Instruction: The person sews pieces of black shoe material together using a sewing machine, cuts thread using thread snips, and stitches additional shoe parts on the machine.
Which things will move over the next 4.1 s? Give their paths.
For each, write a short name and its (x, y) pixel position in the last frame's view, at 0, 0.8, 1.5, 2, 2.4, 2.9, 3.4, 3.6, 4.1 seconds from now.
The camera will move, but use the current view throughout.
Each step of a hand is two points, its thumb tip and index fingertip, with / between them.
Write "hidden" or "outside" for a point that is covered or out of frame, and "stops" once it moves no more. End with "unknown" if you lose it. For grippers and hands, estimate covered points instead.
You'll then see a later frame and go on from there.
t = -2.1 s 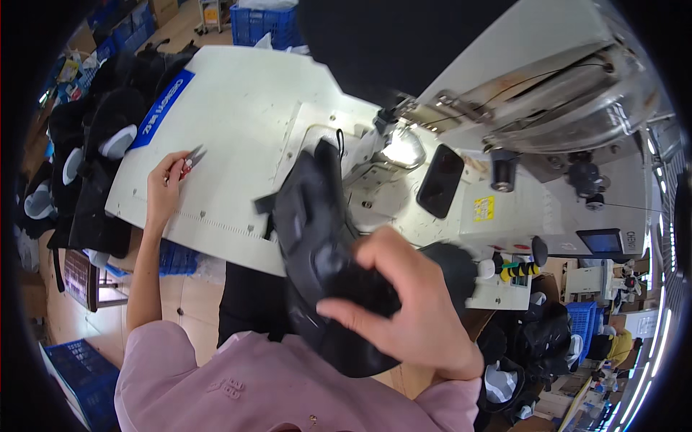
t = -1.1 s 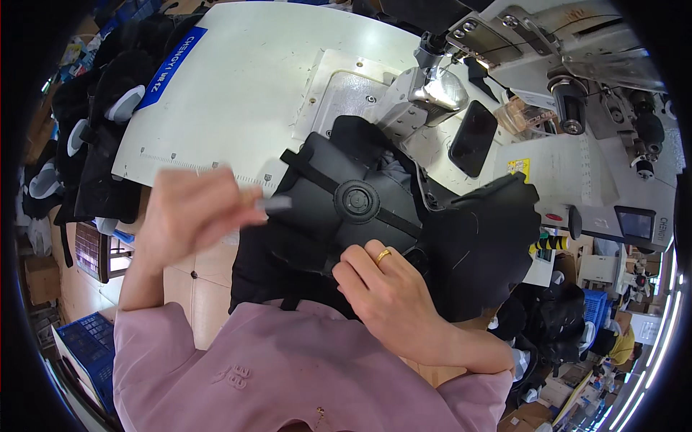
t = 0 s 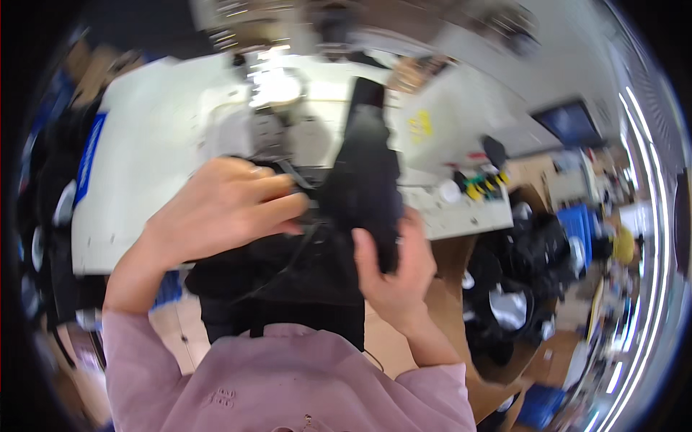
black shoe upper: (330, 232) (543, 288) hidden hidden hidden hidden hidden hidden hidden
red thread snips: (184, 159) (176, 158) (132, 183) stops
black shoe upper: (78, 298) (78, 298) (78, 298) (74, 294) (81, 272) (197, 243) (222, 291) (216, 221) (251, 211)
left hand: (285, 237)/(289, 207) (175, 163)/(174, 150) (55, 243)/(33, 247) (61, 307)/(58, 318) (98, 352)/(85, 353) (112, 291)/(137, 207) (181, 196)/(173, 173) (204, 151)/(154, 127) (239, 90)/(243, 97)
right hand: (359, 235)/(380, 210) (572, 311)/(579, 297) (482, 251)/(485, 243) (358, 240)/(358, 236) (200, 202)/(187, 172) (244, 173)/(222, 177) (256, 342)/(206, 228) (216, 212)/(222, 180) (268, 142)/(270, 148)

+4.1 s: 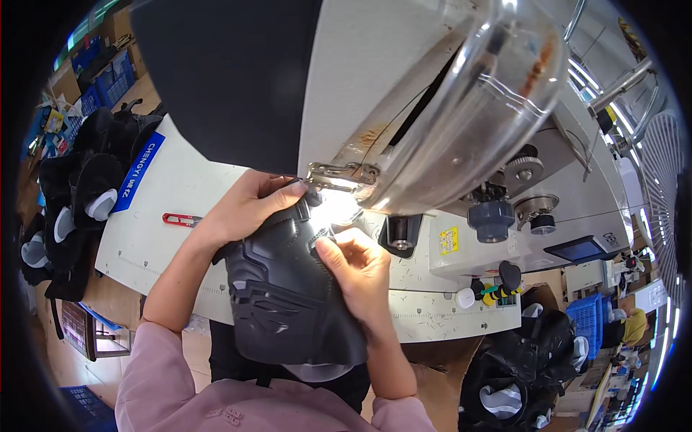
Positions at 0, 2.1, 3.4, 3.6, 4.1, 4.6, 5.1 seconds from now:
black shoe upper: (290, 292) (292, 272) (279, 254) (275, 252) (279, 255) (261, 252) (277, 259)
left hand: (303, 191)/(302, 190) (281, 171)/(285, 162) (160, 234)/(152, 208) (202, 286)/(232, 242) (256, 244)/(249, 200) (238, 216)/(244, 187) (251, 240)/(250, 198)
right hand: (319, 243)/(319, 247) (330, 240)/(335, 240) (325, 225)/(330, 241) (320, 230)/(325, 239) (319, 256)/(338, 233) (304, 256)/(327, 235) (325, 252)/(342, 230)

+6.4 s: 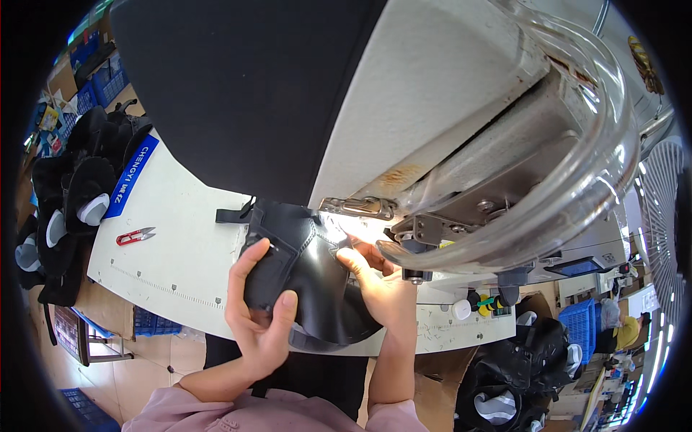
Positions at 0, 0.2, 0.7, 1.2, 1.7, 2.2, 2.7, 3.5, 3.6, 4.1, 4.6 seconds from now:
black shoe upper: (306, 275) (302, 275) (273, 264) (269, 254) (252, 246) (250, 238) (258, 244) (288, 289) (286, 290) (294, 289) (290, 286)
left hand: (289, 293)/(260, 245) (286, 281)/(266, 231) (255, 220)/(257, 192) (259, 232)/(244, 174) (254, 193)/(262, 182) (238, 178)/(248, 169) (255, 194)/(263, 174) (315, 251)/(288, 231) (317, 244)/(281, 231) (307, 220)/(294, 210) (300, 217)/(299, 214)
right hand: (340, 259)/(346, 238) (343, 258)/(350, 243) (321, 248)/(338, 239) (312, 259)/(344, 239) (299, 256)/(337, 232) (303, 244)/(345, 228) (306, 249)/(341, 231) (323, 260)/(341, 253) (326, 258)/(341, 252) (329, 256)/(349, 248) (333, 277)/(351, 277)

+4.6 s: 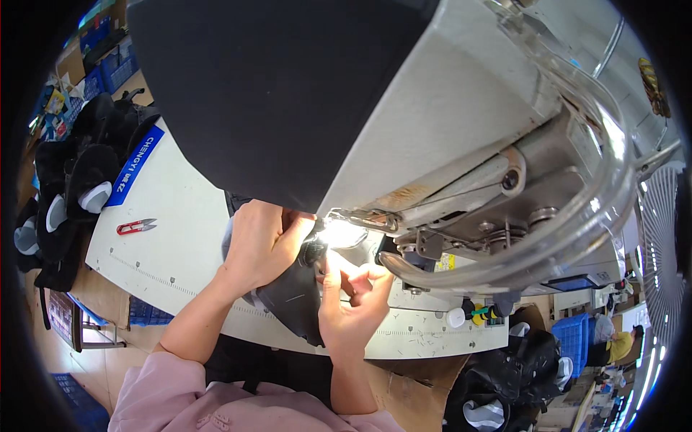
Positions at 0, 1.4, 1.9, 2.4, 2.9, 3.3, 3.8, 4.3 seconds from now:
black shoe upper: (290, 286) (297, 290) (291, 281) (291, 272) (284, 262) (289, 266) (284, 269) (263, 247)
left hand: (304, 219)/(302, 216) (311, 243)/(296, 227) (306, 224)/(305, 196) (299, 208)/(306, 196) (302, 204)/(308, 195) (305, 201)/(314, 190) (285, 195)/(291, 198) (227, 249)/(260, 243)
right hand: (332, 279)/(350, 281) (323, 297)/(307, 311) (323, 282)/(299, 293) (323, 268)/(295, 277) (315, 257)/(284, 271) (322, 258)/(292, 274) (311, 250)/(283, 268) (305, 262)/(305, 238)

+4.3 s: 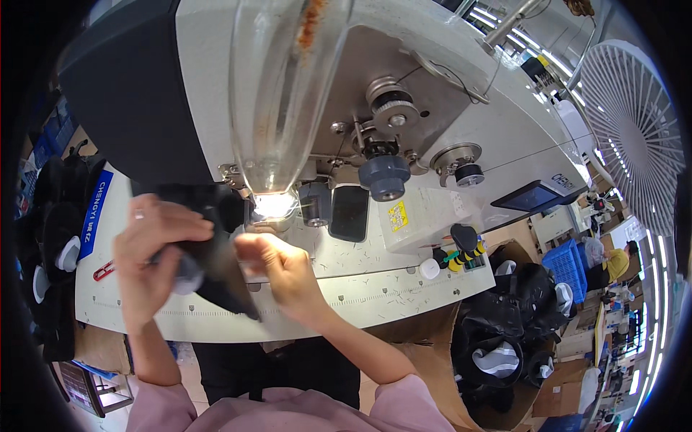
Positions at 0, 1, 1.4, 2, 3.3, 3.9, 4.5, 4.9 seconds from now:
black shoe upper: (205, 243) (184, 290) (175, 284) (213, 281) (198, 220) (211, 272) (216, 273) (215, 268)
left hand: (172, 252)/(195, 235) (129, 350)/(158, 287) (149, 275)/(159, 266) (185, 217)/(190, 206) (254, 288)/(238, 281) (264, 232)/(229, 222) (239, 215)/(239, 212) (244, 211)/(227, 229)
right hand: (249, 247)/(248, 227) (197, 283)/(214, 282) (208, 301)/(225, 274) (255, 253)/(250, 241) (245, 250)/(251, 257) (243, 246)/(253, 242) (254, 247)/(252, 240) (258, 242)/(256, 234)

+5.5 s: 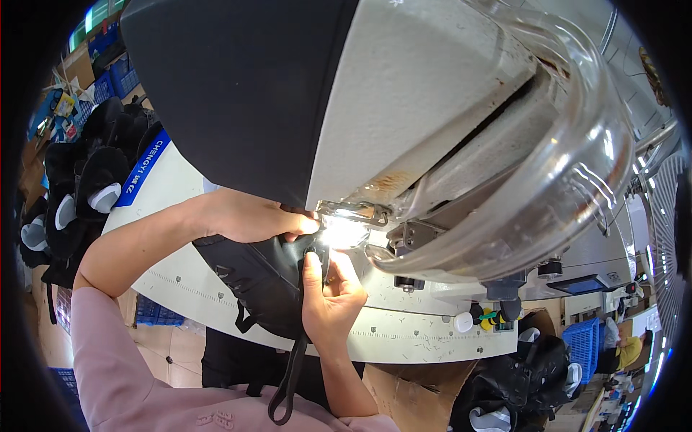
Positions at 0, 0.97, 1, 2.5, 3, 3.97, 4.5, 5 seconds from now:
black shoe upper: (265, 270) (267, 252) (265, 250) (290, 272) (287, 262) (289, 264) (322, 273) (310, 272)
left hand: (314, 224)/(284, 240) (319, 185)/(311, 187) (318, 180)/(311, 182) (309, 222)/(306, 222) (309, 212)/(311, 209) (306, 217)/(305, 213) (317, 273)/(306, 250) (301, 258)/(293, 228)
right hand: (309, 262)/(311, 257) (311, 248)/(313, 252) (310, 249)/(312, 254) (323, 279)/(344, 250) (320, 274)/(339, 245) (326, 269)/(342, 261) (358, 266)/(368, 244) (347, 261)/(358, 241)

